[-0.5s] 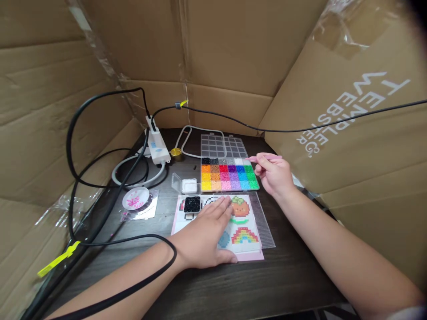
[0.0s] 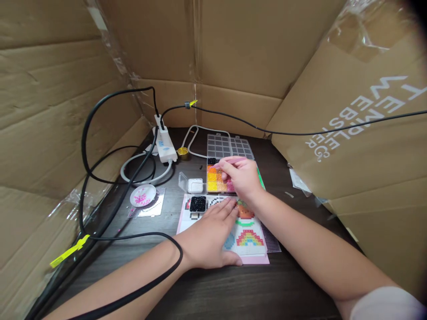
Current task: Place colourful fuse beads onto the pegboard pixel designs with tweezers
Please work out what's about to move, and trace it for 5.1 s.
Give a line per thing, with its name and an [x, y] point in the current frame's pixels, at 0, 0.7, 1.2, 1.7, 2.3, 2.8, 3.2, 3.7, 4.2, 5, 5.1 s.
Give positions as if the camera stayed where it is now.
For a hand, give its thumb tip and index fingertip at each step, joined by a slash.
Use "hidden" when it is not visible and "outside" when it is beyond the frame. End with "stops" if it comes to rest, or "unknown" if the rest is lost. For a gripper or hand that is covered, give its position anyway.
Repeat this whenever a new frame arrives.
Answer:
pink tweezers: [225, 164] [226, 168] [268, 193] [268, 193] [268, 193] [268, 194] [269, 192] [225, 170] [232, 171] [252, 218] [257, 215]
left hand: [241, 268]/[241, 209] [241, 269]/[240, 209] [241, 264]/[240, 208] [240, 262]/[241, 208] [241, 263]/[241, 208] [243, 264]/[243, 208] [243, 263]/[243, 208] [243, 269]/[241, 209] [245, 272]/[241, 209] [229, 266]/[242, 202] [232, 266]/[241, 201]
right hand: [218, 162]/[217, 167] [221, 166]/[220, 172] [265, 191]/[259, 194] [264, 190]/[260, 193] [263, 190]/[260, 193] [264, 191]/[261, 194] [267, 188]/[264, 191] [216, 169]/[216, 173] [228, 168]/[227, 173] [246, 224]/[242, 220] [249, 216]/[246, 216]

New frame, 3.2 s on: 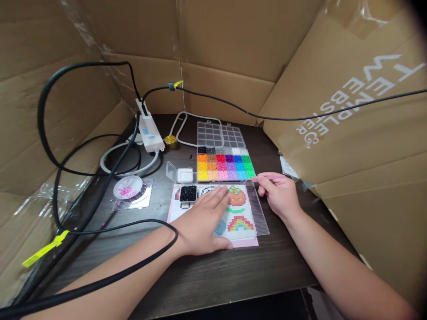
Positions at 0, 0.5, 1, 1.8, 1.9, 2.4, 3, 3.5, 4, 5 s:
pink tweezers: [258, 180] [214, 159] [221, 159] [241, 206] [247, 203] [252, 196] [251, 196] [252, 195] [251, 193] [232, 183]
left hand: [232, 249]/[233, 197] [233, 253]/[231, 198] [235, 256]/[231, 197] [220, 252]/[232, 190] [222, 252]/[231, 190] [231, 235]/[229, 185] [230, 226]/[228, 183] [231, 228]/[231, 187] [229, 217]/[227, 183] [223, 231]/[215, 171]
right hand: [257, 176]/[253, 179] [204, 158]/[205, 163] [216, 157]/[216, 162] [235, 212]/[232, 208] [238, 204]/[235, 204] [247, 193]/[244, 203] [244, 196]/[242, 201] [245, 194]/[241, 199] [246, 190]/[243, 195] [225, 180]/[225, 182]

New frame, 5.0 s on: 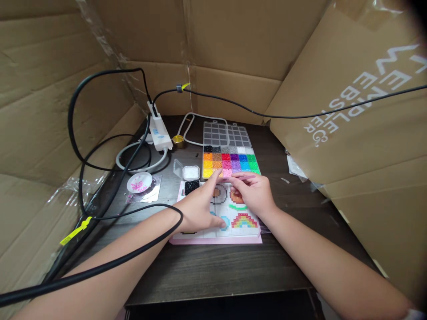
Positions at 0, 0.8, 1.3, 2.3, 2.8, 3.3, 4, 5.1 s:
pink tweezers: [236, 180] [235, 180] [244, 177] [207, 157] [207, 159] [234, 155] [234, 181] [248, 161]
left hand: [226, 226]/[220, 168] [227, 226]/[220, 169] [227, 228]/[220, 170] [229, 240]/[230, 183] [230, 241]/[229, 191] [228, 241]/[224, 173] stops
right hand: [228, 177]/[229, 179] [228, 178]/[229, 180] [239, 172]/[239, 173] [198, 154]/[202, 159] [198, 158]/[201, 162] [229, 153]/[231, 154] [227, 179]/[227, 180] [238, 160]/[239, 161]

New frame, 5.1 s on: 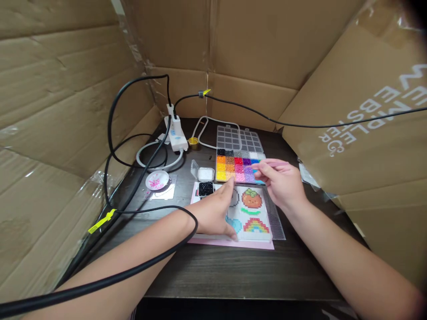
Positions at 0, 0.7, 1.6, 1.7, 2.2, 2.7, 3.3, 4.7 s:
pink tweezers: [264, 165] [220, 162] [248, 185] [249, 184] [249, 183] [250, 184] [250, 183] [233, 157]
left hand: [237, 241]/[234, 175] [238, 243]/[240, 198] [241, 240]/[237, 174] [241, 240]/[237, 175] [239, 238]/[238, 174] [239, 239]/[238, 174] [239, 239]/[238, 173] [238, 243]/[241, 180]
right hand: [255, 163]/[255, 165] [211, 161]/[212, 166] [239, 181]/[241, 184] [239, 182]/[241, 184] [240, 182]/[241, 185] [241, 184]/[241, 186] [241, 183]/[240, 185] [224, 155]/[226, 158]

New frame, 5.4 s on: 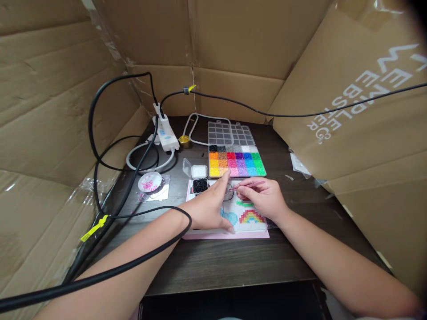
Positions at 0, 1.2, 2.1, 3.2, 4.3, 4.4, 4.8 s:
pink tweezers: [245, 186] [242, 187] [234, 152] [256, 161] [271, 193] stops
right hand: [236, 187]/[237, 187] [234, 189]/[235, 188] [227, 151]/[230, 152] [252, 158]/[252, 162] [268, 193]/[266, 195] stops

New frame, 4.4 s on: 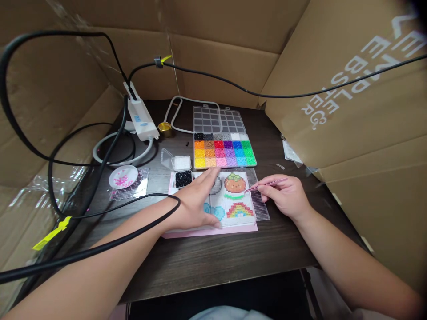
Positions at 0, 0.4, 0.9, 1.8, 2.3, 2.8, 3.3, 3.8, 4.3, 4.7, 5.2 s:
pink tweezers: [260, 186] [260, 186] [260, 186] [253, 160] [196, 142] [206, 141] [260, 185] [259, 184] [259, 184] [261, 172] [202, 142]
right hand: [256, 186]/[254, 188] [256, 186]/[254, 188] [256, 187]/[253, 188] [249, 159]/[250, 160] [181, 144]/[191, 149] [196, 140]/[202, 143] [258, 185]/[255, 184] [255, 185]/[253, 186] [255, 185]/[253, 186] [259, 171]/[258, 173] [191, 142]/[195, 147]

